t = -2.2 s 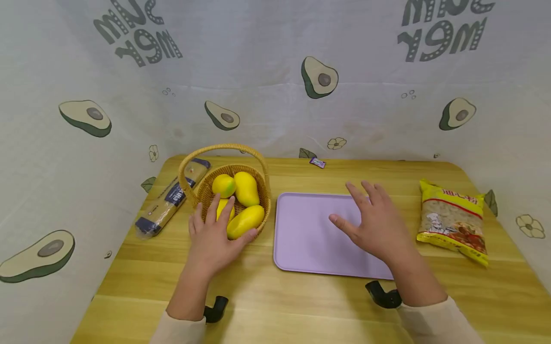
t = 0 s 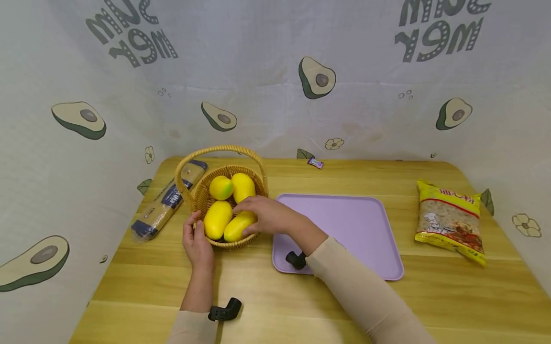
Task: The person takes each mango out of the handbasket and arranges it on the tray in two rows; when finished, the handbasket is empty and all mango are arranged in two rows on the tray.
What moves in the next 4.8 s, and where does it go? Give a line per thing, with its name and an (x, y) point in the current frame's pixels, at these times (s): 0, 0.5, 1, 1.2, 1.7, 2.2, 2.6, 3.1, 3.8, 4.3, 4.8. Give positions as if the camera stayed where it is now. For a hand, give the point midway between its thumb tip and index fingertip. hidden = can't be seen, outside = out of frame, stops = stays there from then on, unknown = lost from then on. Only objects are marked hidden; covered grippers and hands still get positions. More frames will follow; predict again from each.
yellow mango: (241, 226) (241, 225) (241, 227) (241, 227) (236, 219) (235, 211) (236, 222) (259, 243) (297, 212) (290, 199) (288, 201)
right hand: (246, 225) (246, 226) (247, 228) (246, 228) (242, 219) (242, 212) (245, 224) (267, 247) (301, 199) (298, 185) (296, 187)

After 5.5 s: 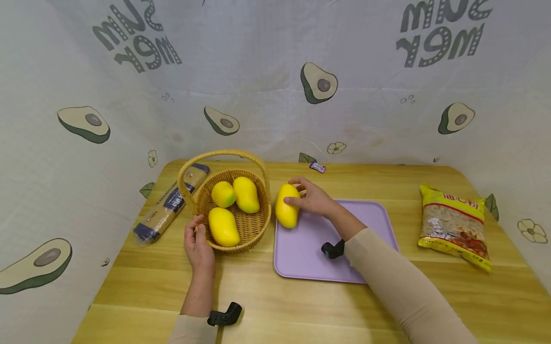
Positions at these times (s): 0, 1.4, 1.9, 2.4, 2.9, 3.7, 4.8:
right hand: (296, 192) (298, 186) (294, 196) (261, 227) (228, 225) (221, 227) (223, 230)

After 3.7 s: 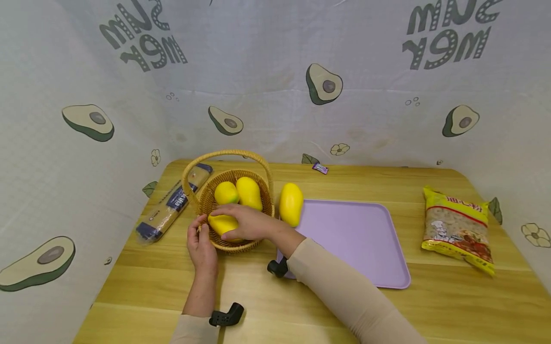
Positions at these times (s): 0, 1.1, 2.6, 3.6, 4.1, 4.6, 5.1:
yellow mango: (225, 225) (224, 223) (270, 232) (344, 204) (354, 206) stops
right hand: (225, 227) (226, 230) (274, 235) (351, 197) (361, 200) stops

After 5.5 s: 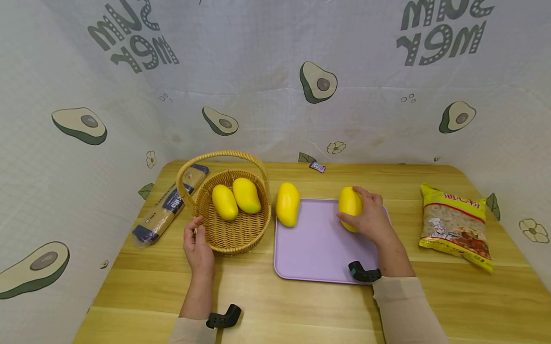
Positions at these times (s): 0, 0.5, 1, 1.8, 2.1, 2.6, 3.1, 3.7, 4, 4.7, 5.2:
right hand: (358, 202) (362, 198) (328, 206) (239, 238) (227, 211) (224, 198) (219, 201) (219, 204) (221, 204) (221, 200) (227, 207)

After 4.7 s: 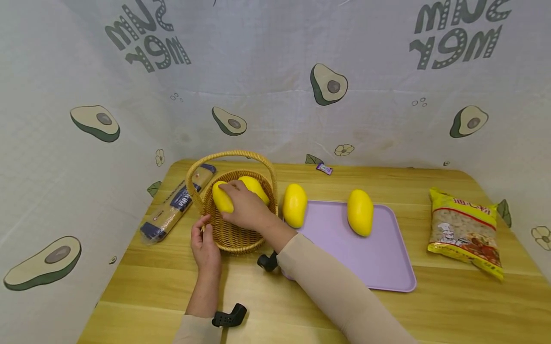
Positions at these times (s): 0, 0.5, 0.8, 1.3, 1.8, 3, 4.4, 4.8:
yellow mango: (224, 197) (229, 202) (234, 220) (265, 235) (291, 230) (292, 254) stops
right hand: (229, 200) (236, 206) (241, 224) (273, 239) (304, 233) (299, 251) (304, 247) (305, 247)

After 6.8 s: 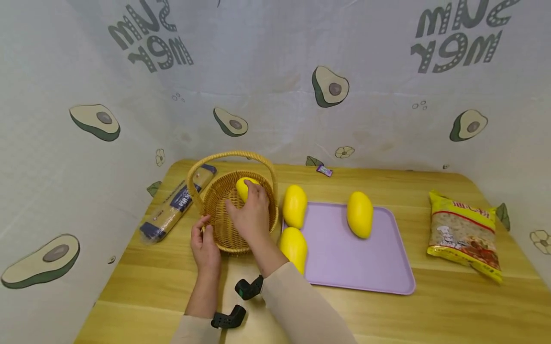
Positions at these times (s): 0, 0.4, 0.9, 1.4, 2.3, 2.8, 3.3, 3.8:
yellow mango: (247, 190) (246, 190) (246, 190) (246, 190) (244, 188) (232, 208) (263, 225) (323, 242)
right hand: (245, 191) (251, 183) (251, 185) (254, 189) (252, 188) (240, 208) (270, 225) (332, 238)

